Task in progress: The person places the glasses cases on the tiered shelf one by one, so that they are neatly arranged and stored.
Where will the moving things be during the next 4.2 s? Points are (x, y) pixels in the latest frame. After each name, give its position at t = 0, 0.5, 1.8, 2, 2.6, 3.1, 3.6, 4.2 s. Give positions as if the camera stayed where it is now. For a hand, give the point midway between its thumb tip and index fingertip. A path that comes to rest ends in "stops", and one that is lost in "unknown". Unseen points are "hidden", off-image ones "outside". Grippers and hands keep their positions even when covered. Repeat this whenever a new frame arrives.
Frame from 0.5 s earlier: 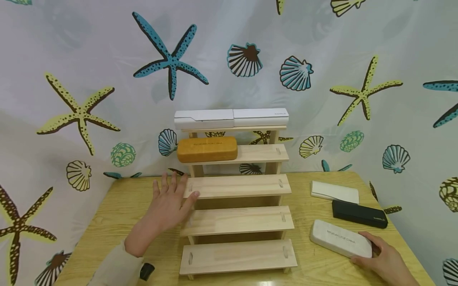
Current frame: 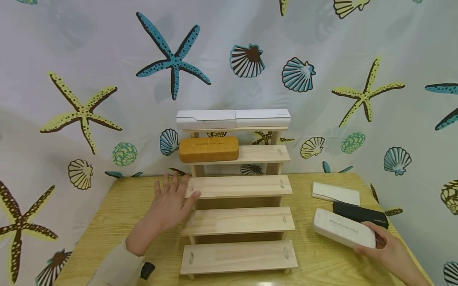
light gray rounded glasses case: (344, 229) (339, 201) (285, 152) (281, 151) (273, 150) (270, 149) stops
right hand: (332, 222) (329, 199) (281, 152) (276, 150) (269, 146) (266, 145) (264, 145) (287, 151)

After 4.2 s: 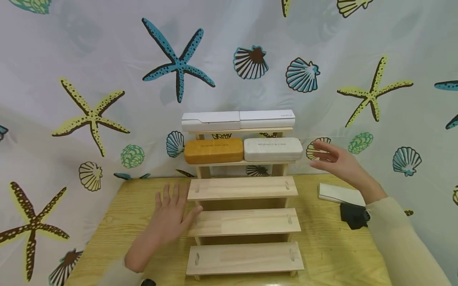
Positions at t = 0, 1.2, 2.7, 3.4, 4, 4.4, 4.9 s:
black glasses case: (351, 211) (368, 217) (369, 220) (366, 216) (352, 201) (338, 191) (309, 187)
left hand: (186, 189) (190, 209) unknown
right hand: (292, 152) (357, 205) (354, 214) (352, 212) (340, 199) (330, 190) (304, 184)

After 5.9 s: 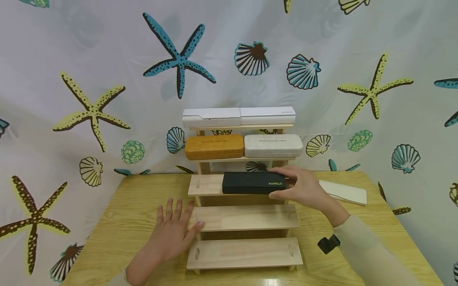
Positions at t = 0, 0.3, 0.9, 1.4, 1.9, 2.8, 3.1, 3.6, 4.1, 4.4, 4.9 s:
black glasses case: (254, 183) (245, 184) (229, 184) (222, 183) stops
right hand: (254, 178) (245, 179) (231, 178) (224, 178) (221, 179) (222, 178) (222, 177) (238, 177) (271, 174) (296, 175) (326, 178)

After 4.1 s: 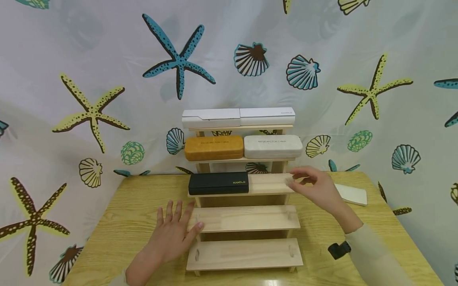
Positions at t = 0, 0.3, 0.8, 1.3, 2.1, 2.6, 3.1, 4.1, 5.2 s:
white flap glasses case: (348, 193) (348, 193) (348, 193) (348, 193) (343, 193) (343, 193) (342, 194) (341, 194) (339, 195)
right hand: (271, 174) (295, 175) (326, 178) (336, 184) (333, 190) (334, 190) (333, 190) (333, 193) (327, 196)

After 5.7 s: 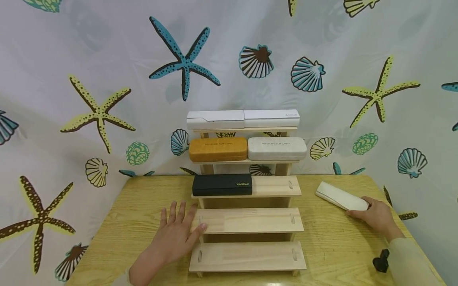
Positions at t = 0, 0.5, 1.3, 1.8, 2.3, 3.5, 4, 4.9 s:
white flap glasses case: (341, 197) (343, 196) (344, 191) (341, 189) (337, 189) (305, 187) (295, 185) (288, 185)
right hand: (330, 198) (331, 197) (332, 190) (331, 188) (326, 186) (298, 182) (289, 181) (282, 181)

